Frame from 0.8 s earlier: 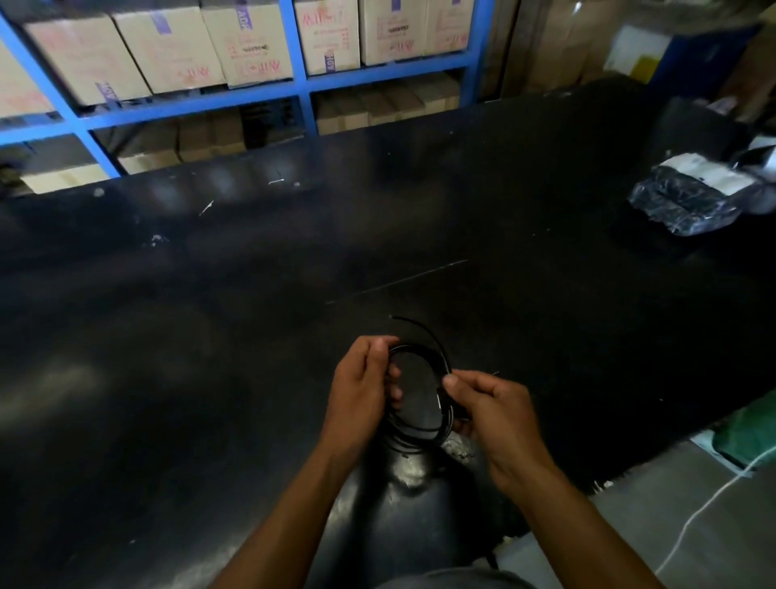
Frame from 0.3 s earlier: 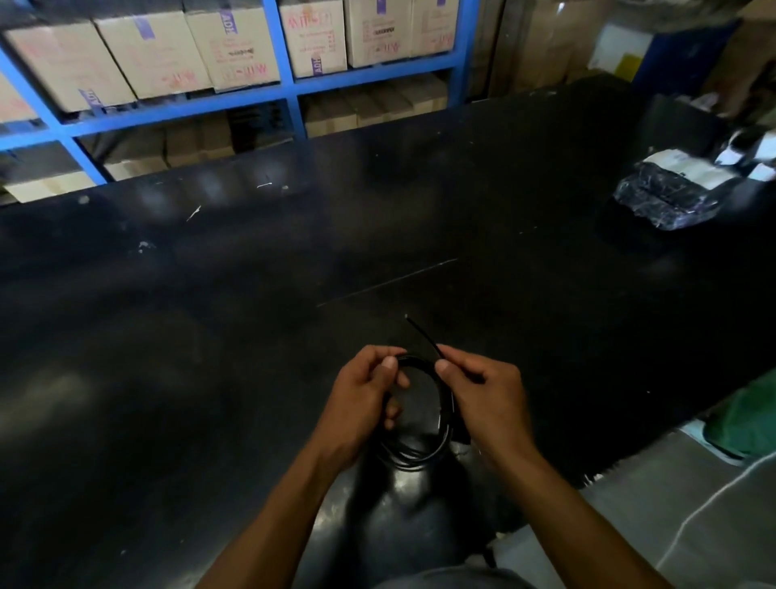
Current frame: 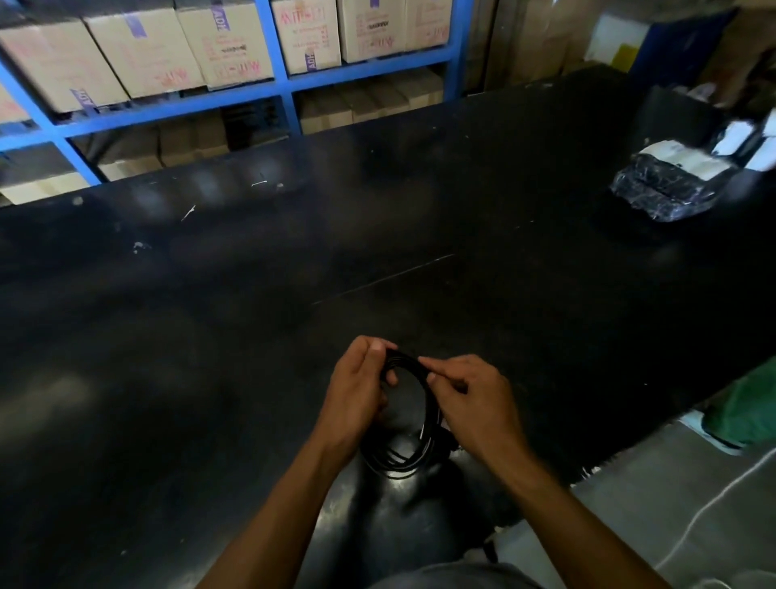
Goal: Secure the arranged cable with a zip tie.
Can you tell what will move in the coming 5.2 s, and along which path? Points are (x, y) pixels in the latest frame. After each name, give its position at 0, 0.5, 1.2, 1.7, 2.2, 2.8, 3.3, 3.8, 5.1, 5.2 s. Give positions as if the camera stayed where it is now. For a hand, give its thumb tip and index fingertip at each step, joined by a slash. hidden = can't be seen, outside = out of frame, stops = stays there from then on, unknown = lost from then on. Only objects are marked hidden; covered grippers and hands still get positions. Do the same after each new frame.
coiled black cable: (404, 413) (419, 424) (425, 386) (389, 395) (353, 403) (359, 399) (362, 409) (343, 423) (350, 424) (354, 426)
small black cable tie: hidden (487, 370) (487, 372) (463, 350) (366, 393) (368, 360) (372, 367) (344, 359) (359, 366) (360, 371)
left hand: (377, 341)/(397, 351) (400, 368)/(405, 379) (400, 334)/(406, 334) (356, 354)/(365, 345) (323, 357)/(326, 351) (334, 349)/(329, 346) (345, 358)/(358, 363) (338, 367)/(324, 374) (350, 371)/(341, 376) (353, 373)/(343, 378)
right hand: (432, 373)/(421, 356) (438, 385)/(432, 369) (493, 383)/(488, 385) (457, 350)/(450, 340) (367, 395)/(357, 386) (370, 358)/(368, 351) (377, 362)/(377, 361) (366, 358)/(359, 353) (368, 367)/(362, 357) (371, 368)/(367, 363)

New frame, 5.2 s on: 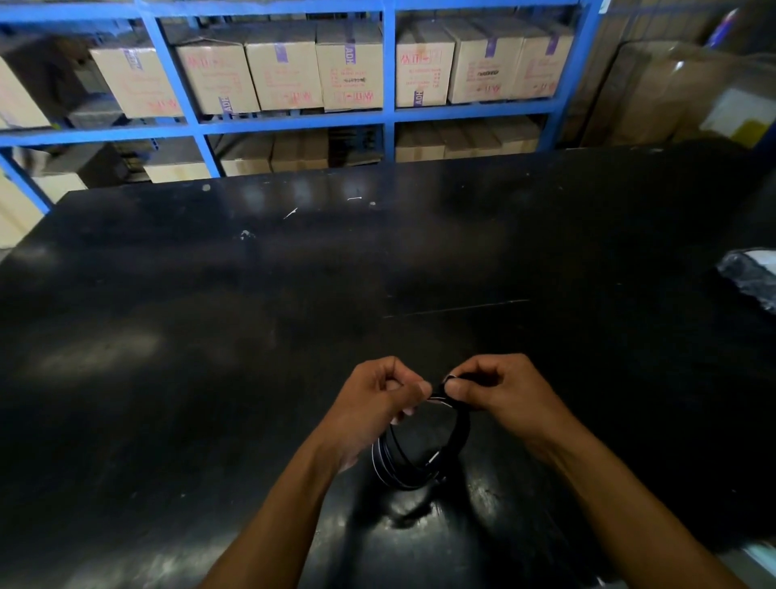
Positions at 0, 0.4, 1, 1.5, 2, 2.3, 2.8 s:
coiled black cable: (420, 440) (419, 438) (334, 385) (283, 393) (293, 318) (304, 299) (306, 276)
small black cable tie: (440, 389) (440, 382) (331, 333) (271, 338) (259, 299) (275, 290) (282, 267)
left hand: (429, 389)/(419, 391) (418, 380)/(413, 383) (309, 339)/(313, 345) (253, 357)/(259, 366) (263, 317)/(265, 316) (288, 303)/(284, 300) (295, 282)/(291, 271)
right hand: (444, 389)/(443, 383) (437, 361)/(444, 385) (359, 386)/(361, 392) (316, 380)/(326, 373) (315, 305)/(320, 305) (323, 293)/(317, 281) (324, 279)/(326, 272)

